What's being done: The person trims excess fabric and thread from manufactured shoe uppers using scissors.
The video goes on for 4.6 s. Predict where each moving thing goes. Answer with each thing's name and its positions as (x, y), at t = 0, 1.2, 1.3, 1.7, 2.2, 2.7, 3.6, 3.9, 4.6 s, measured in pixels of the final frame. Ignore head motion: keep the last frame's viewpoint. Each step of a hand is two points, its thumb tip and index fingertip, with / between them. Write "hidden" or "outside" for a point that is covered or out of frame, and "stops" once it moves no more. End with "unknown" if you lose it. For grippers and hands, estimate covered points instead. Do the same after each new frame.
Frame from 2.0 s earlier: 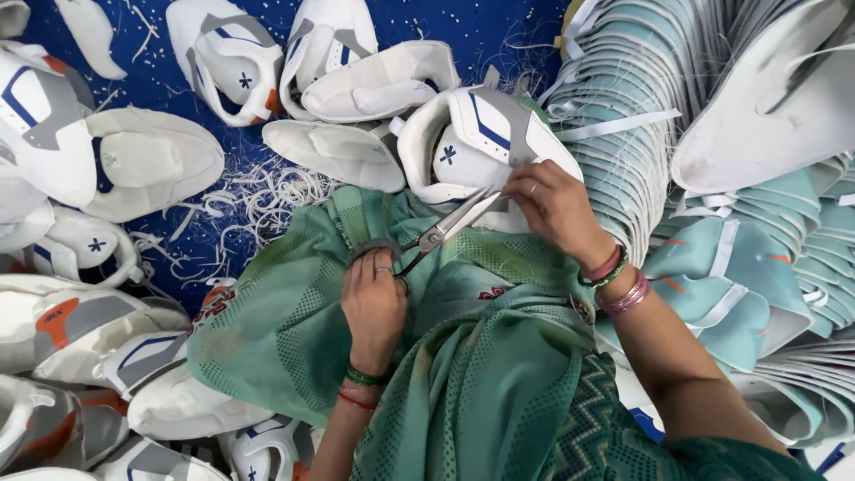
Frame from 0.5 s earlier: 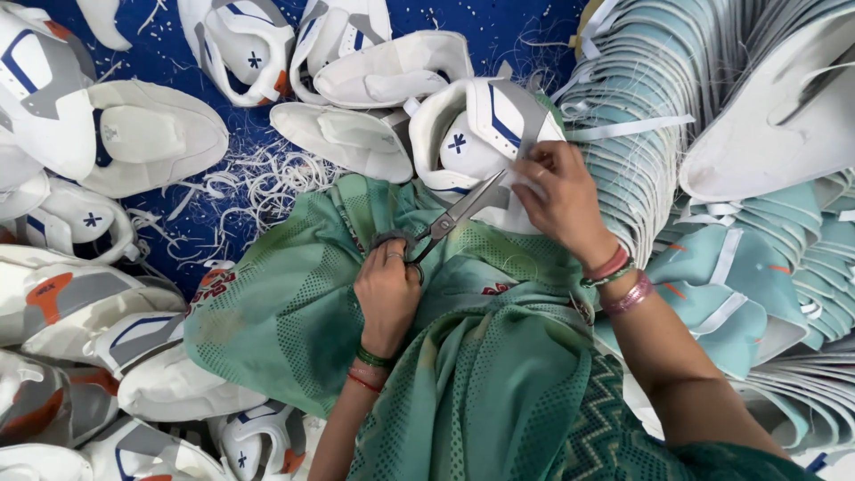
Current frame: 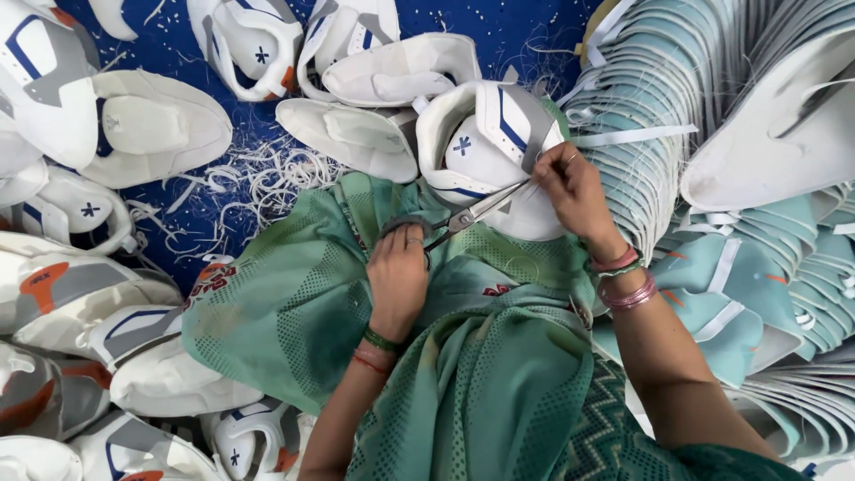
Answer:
metal scissors: (461, 220) (417, 252) (396, 255) (444, 227) (456, 186) (434, 194) (373, 192) (356, 185) (409, 167)
white shoe upper with grey, blue and orange trim: (492, 154) (490, 142) (487, 144) (481, 148) (484, 147) (480, 148) (465, 166) (506, 151) (529, 138)
left hand: (417, 248)/(416, 228) (373, 275)/(375, 255) (358, 280)/(357, 260) (423, 272)/(415, 250) (411, 219)/(410, 201) (394, 242)/(389, 218) (434, 252)/(410, 222) (424, 215)/(399, 205) (409, 215)/(392, 189)
right hand: (542, 167)/(546, 167) (471, 176)/(464, 153) (479, 175)/(474, 156) (518, 134)/(518, 132) (527, 138)/(530, 138) (568, 125)/(582, 112) (505, 188)/(497, 154) (554, 153)/(549, 127) (507, 189)/(495, 178)

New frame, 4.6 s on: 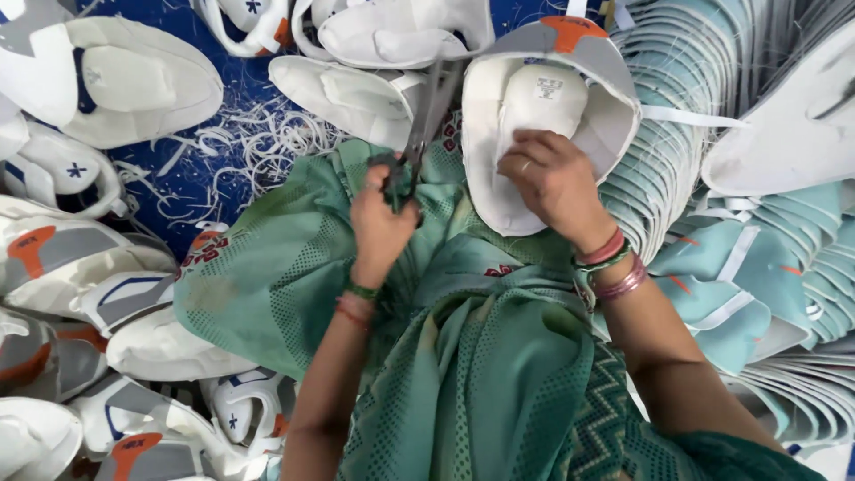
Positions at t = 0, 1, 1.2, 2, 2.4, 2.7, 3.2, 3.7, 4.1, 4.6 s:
metal scissors: (415, 147) (436, 200) (448, 205) (439, 143) (431, 82) (328, 118) (339, 220) (344, 253) (342, 249) (312, 232)
white shoe upper with grey, blue and orange trim: (545, 123) (543, 120) (547, 117) (562, 116) (554, 127) (466, 107) (466, 127) (512, 96) (516, 100) (468, 75)
left hand: (413, 198)/(396, 169) (393, 233)/(392, 210) (407, 243)/(403, 221) (443, 196)/(420, 170) (483, 149)/(461, 143) (415, 178)/(388, 168) (372, 256)/(349, 241) (321, 287)/(298, 267) (304, 276)/(291, 260) (329, 274)/(318, 258)
right hand: (518, 176)/(507, 164) (552, 172)/(540, 149) (543, 177)/(530, 166) (539, 193)/(537, 184) (671, 226)/(679, 207) (569, 150)/(524, 102) (567, 124)/(447, 108) (599, 82)/(477, 78) (609, 76)/(492, 79) (544, 101)/(491, 75)

